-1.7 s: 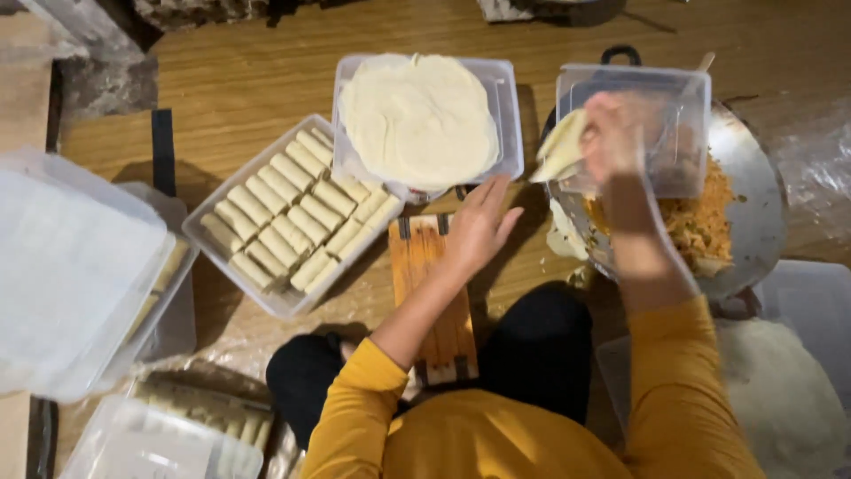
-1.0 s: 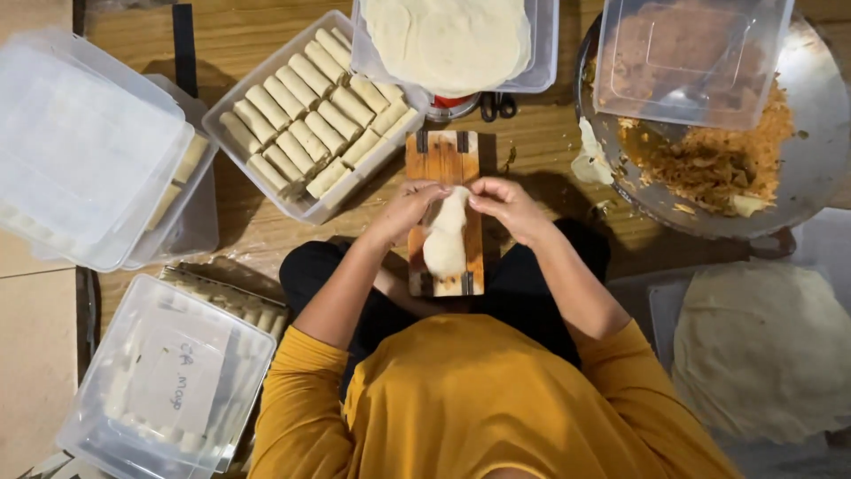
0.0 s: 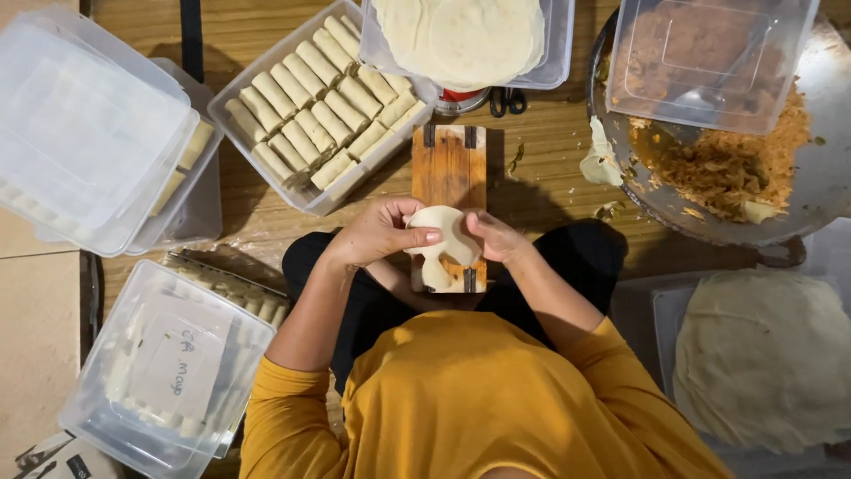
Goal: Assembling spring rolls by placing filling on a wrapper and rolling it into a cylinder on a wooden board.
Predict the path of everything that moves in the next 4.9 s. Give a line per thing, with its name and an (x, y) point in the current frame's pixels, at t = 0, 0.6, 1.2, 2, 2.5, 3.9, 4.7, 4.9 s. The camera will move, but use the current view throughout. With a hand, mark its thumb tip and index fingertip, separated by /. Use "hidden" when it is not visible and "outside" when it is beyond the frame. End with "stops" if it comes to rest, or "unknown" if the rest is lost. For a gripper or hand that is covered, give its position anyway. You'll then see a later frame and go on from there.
pale spring roll wrapper: (443, 239) (454, 193) (463, 151) (453, 195) stops
left hand: (438, 239)/(432, 230) (411, 187)/(421, 179) (420, 166)/(440, 144) (437, 244)/(435, 206) (440, 234)/(429, 196) stops
right hand: (468, 219)/(440, 222) (496, 189)/(488, 181) (492, 158)/(486, 150) (469, 242)/(471, 213) (708, 155)/(703, 153) (696, 187)/(693, 190) (676, 172)/(669, 174) (676, 158)/(677, 171)

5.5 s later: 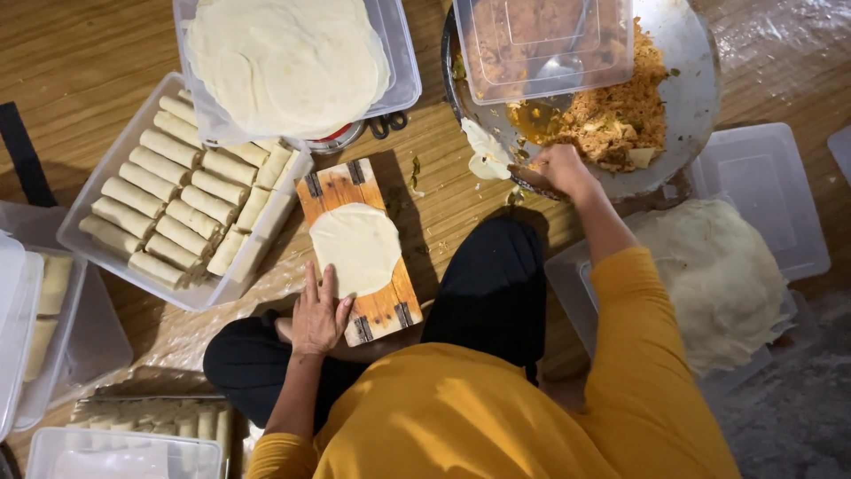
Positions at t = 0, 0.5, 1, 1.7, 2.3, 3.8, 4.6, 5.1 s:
portion of orange shredded filling: hidden (543, 146) (355, 273) (358, 268) (354, 274) (361, 279) (362, 279) (354, 277)
left hand: (351, 300)/(329, 267) (353, 303)/(330, 270) (342, 299)/(322, 280) (353, 279)/(347, 247) (352, 280)/(346, 276) (335, 283)/(337, 277) (354, 296)/(347, 279) (356, 290)/(348, 277)
right hand: (543, 169)/(538, 169) (551, 148)/(552, 137) (360, 274)/(345, 266) (374, 268)/(367, 265) (367, 274)/(365, 273) (407, 264)/(402, 259) (367, 288)/(360, 274) (361, 279)/(362, 276)

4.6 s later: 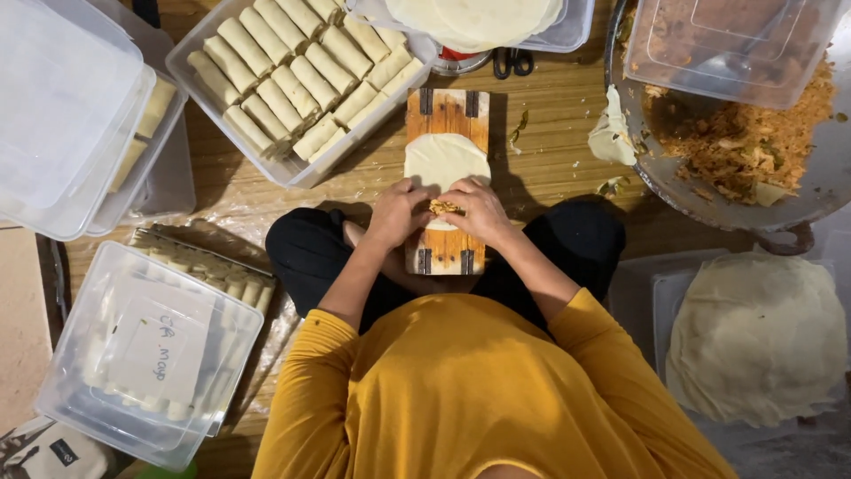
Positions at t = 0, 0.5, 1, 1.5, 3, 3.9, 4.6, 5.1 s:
left hand: (430, 221)/(429, 202) (435, 216)/(431, 199) (441, 210)/(436, 201) (429, 202)/(430, 202) (447, 224)/(444, 218) (434, 206)/(429, 206) (458, 221)/(459, 187) (461, 229)/(459, 190)
right hand: (443, 218)/(441, 201) (437, 206)/(439, 204) (441, 202)/(441, 201) (577, 163)/(582, 158) (455, 235)/(458, 218) (460, 201)/(456, 202) (461, 189)/(462, 180) (485, 151)/(496, 147)

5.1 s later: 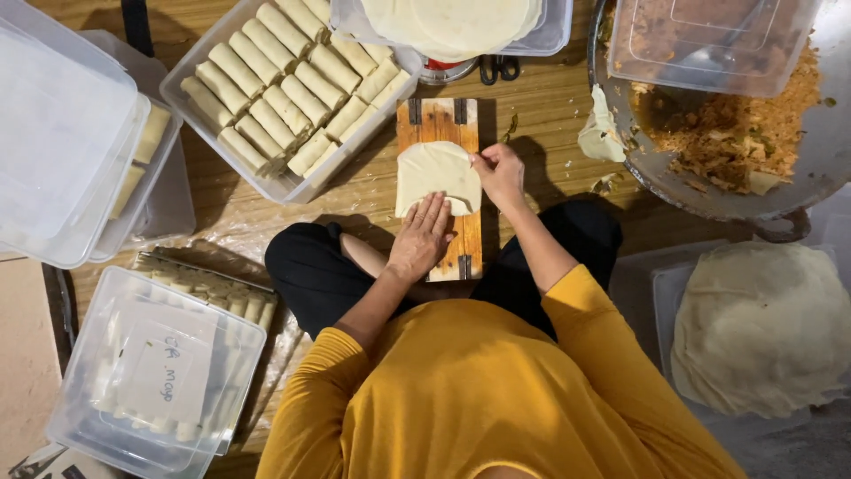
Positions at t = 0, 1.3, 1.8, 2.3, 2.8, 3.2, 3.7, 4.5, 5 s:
pale spring roll wrapper: (437, 177) (430, 176) (437, 176) (436, 176) (435, 181) (421, 174) stops
left hand: (453, 238)/(448, 200) (451, 225)/(446, 195) (442, 178)/(436, 179) (452, 170)/(444, 168) (428, 175)/(428, 172) (401, 206)/(398, 214) (421, 208)/(415, 205) (422, 208)/(425, 200) (440, 215)/(432, 194)
right hand: (473, 159)/(483, 155) (458, 252)/(474, 229) (450, 222)/(452, 213) (449, 227)/(453, 215) (461, 179)/(463, 175) (413, 208)/(413, 204) (420, 177)/(418, 167) (424, 177)/(427, 162) (417, 166)/(421, 165)

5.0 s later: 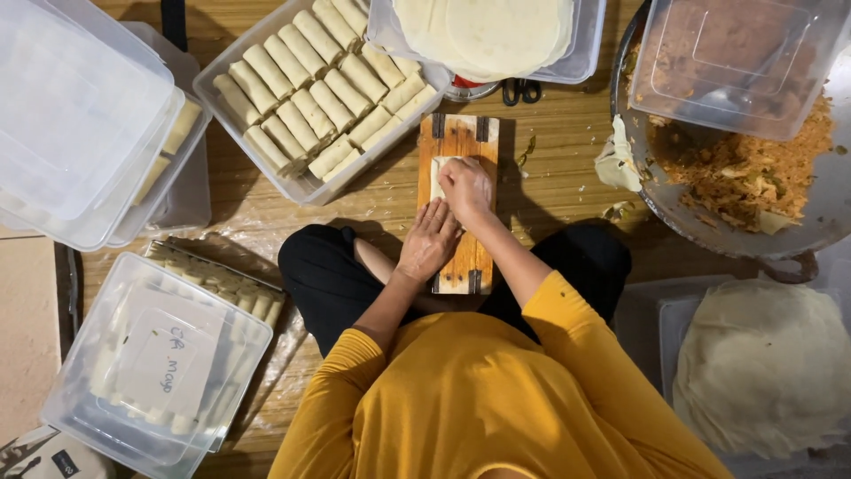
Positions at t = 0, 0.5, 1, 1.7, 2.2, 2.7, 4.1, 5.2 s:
pale spring roll wrapper: (444, 185) (453, 187) (458, 190) (457, 183) (457, 188) (461, 193) (462, 191) (456, 183)
left hand: (461, 229)/(456, 208) (463, 227)/(454, 206) (455, 228)/(451, 216) (448, 219)/(446, 197) (446, 223)/(445, 191) (450, 233)/(442, 222) (463, 193)/(453, 199) (443, 217)/(442, 197)
right hand: (440, 178)/(445, 178) (468, 183)/(471, 184) (464, 233)/(465, 219) (463, 220)/(466, 199) (474, 220)/(477, 188) (478, 240)/(480, 224) (467, 228)/(468, 221) (464, 222)/(468, 197)

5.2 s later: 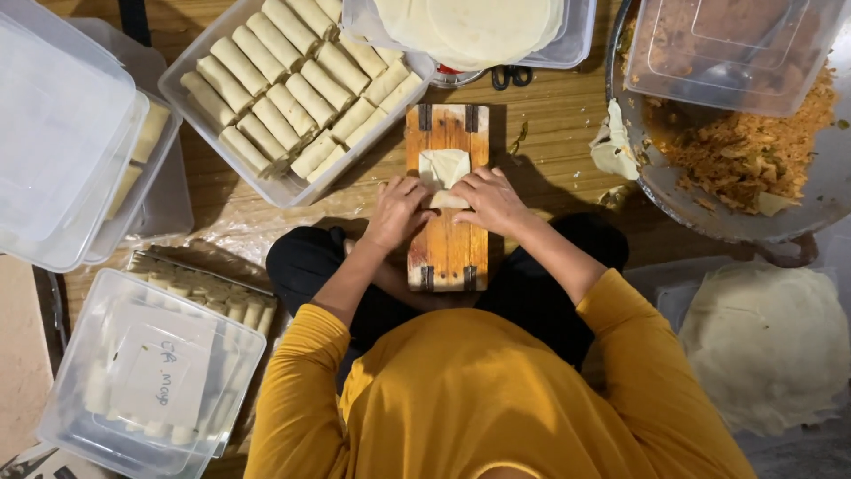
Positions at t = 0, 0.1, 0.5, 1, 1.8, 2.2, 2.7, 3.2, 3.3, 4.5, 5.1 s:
pale spring roll wrapper: (444, 181) (445, 181) (446, 171) (447, 160) (449, 164) (440, 198) (429, 194) (345, 160) (296, 143) (300, 133) (300, 133)
left hand: (433, 217)/(431, 196) (431, 212)/(427, 193) (428, 170)/(426, 150) (435, 169)/(430, 156) (436, 155)/(434, 153) (406, 192)/(388, 162) (434, 203)/(426, 163) (359, 245)/(352, 233) (350, 262)/(343, 246) (345, 261)/(343, 250) (344, 265)/(339, 252)
right hand: (455, 221)/(458, 194) (459, 211)/(459, 195) (459, 175)/(458, 163) (462, 170)/(465, 157) (461, 155)/(454, 148) (459, 197)/(469, 172) (441, 210)/(436, 183) (346, 165)/(354, 139) (296, 144)/(302, 129) (310, 115)/(296, 111) (392, 22)/(410, 18)

